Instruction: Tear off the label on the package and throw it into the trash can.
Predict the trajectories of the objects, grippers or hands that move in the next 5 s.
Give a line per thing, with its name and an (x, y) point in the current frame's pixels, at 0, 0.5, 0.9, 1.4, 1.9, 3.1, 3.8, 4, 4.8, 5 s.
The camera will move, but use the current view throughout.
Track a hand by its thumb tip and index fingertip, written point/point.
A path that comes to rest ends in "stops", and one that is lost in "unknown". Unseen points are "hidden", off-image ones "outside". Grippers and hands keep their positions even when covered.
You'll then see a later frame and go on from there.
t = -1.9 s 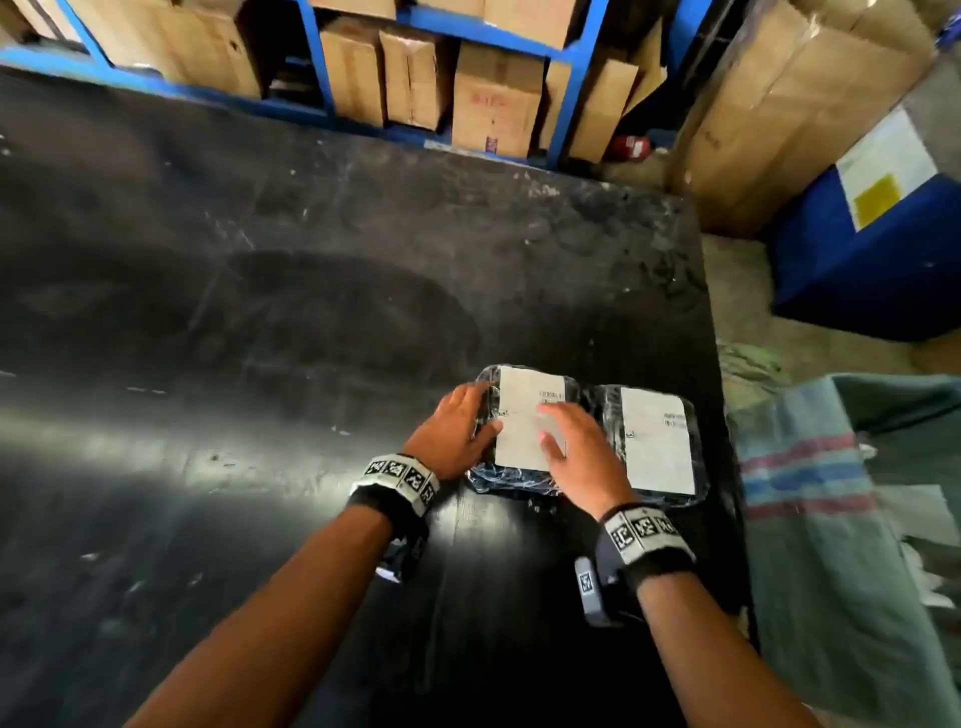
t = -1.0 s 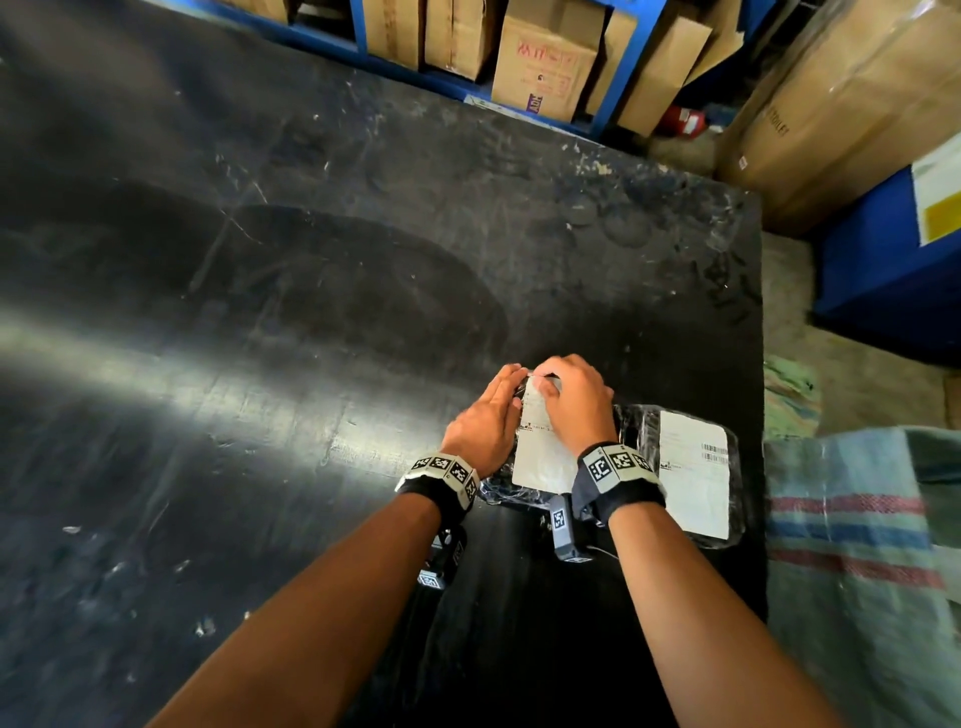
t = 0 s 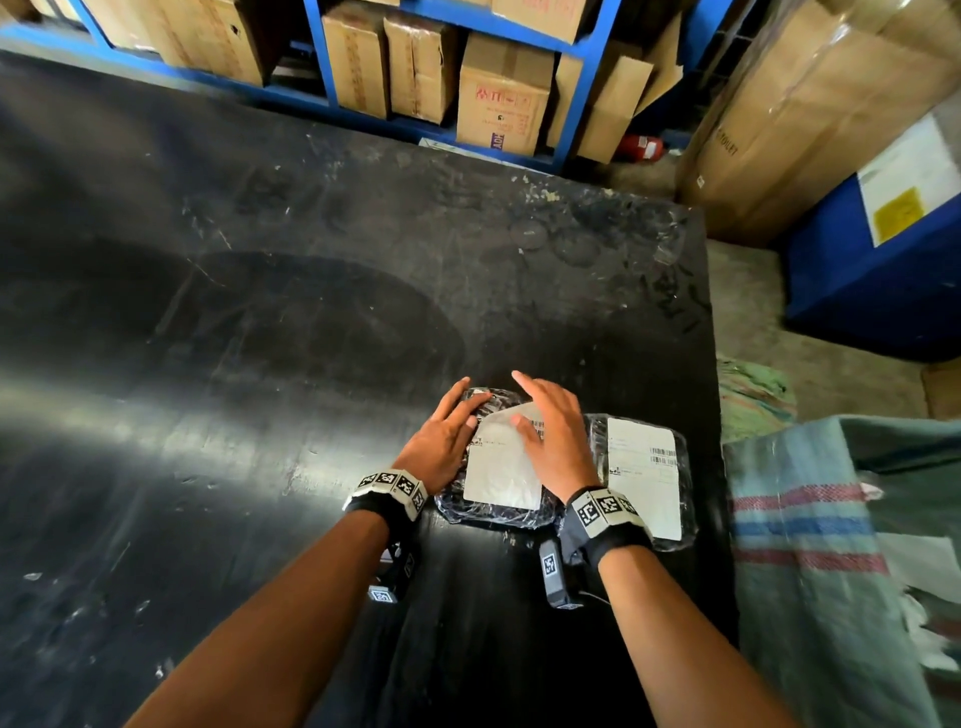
white shipping label: (503, 458) (502, 463) (502, 466) (506, 471) (503, 463) (543, 424) (610, 506) hidden hidden hidden
left hand: (476, 417)/(488, 392) (474, 416)/(488, 391) (472, 415)/(485, 392) (477, 417)/(482, 384) (474, 415)/(481, 388) (476, 416)/(483, 389) (269, 702)/(271, 690) unknown
right hand: (521, 418)/(519, 373) (522, 416)/(514, 411) (524, 438)/(520, 432) (514, 442)/(511, 421) (505, 421)/(500, 418) (566, 362)/(568, 370) (651, 443)/(648, 445) unknown

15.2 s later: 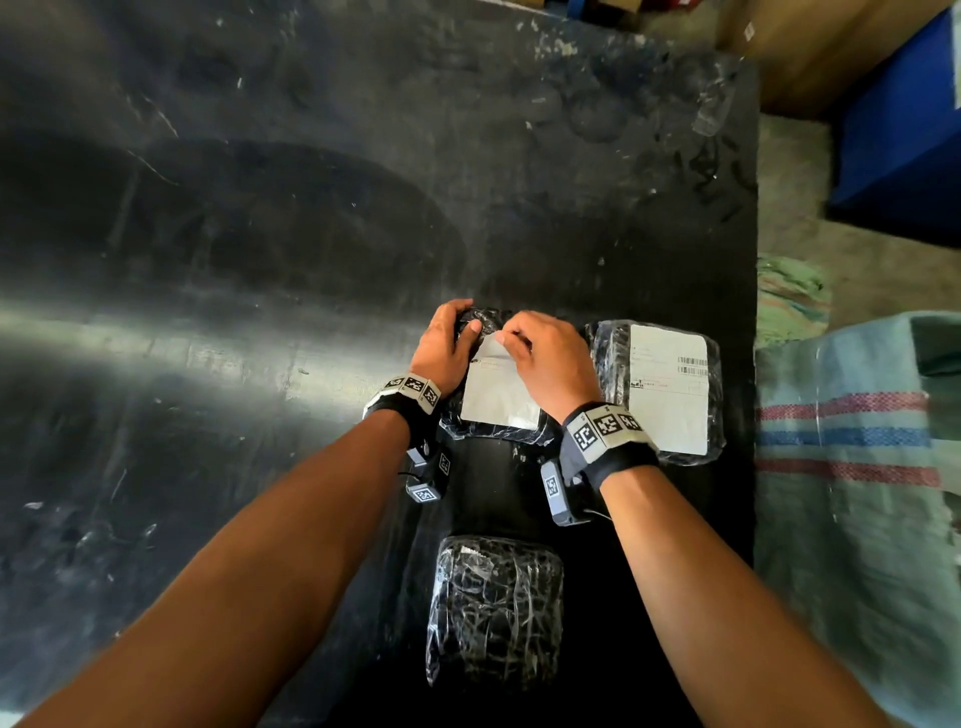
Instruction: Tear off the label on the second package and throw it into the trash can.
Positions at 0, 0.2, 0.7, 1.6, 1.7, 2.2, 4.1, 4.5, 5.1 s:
white shipping label: (499, 386) (500, 391) (500, 395) (506, 393) (505, 387) (502, 390) (548, 353) (594, 438) hidden
left hand: (473, 323)/(468, 305) (476, 323)/(470, 305) (475, 323)/(470, 303) (467, 355)/(451, 328) (468, 358)/(451, 331) (468, 359)/(450, 333) (426, 397)/(423, 380) unknown
right hand: (502, 333)/(510, 348) (502, 345)/(513, 361) (514, 360)/(520, 369) (515, 355)/(514, 354) (514, 344)/(517, 343) (504, 346)/(509, 348) (572, 297)/(575, 300) (634, 389)/(638, 394) unknown

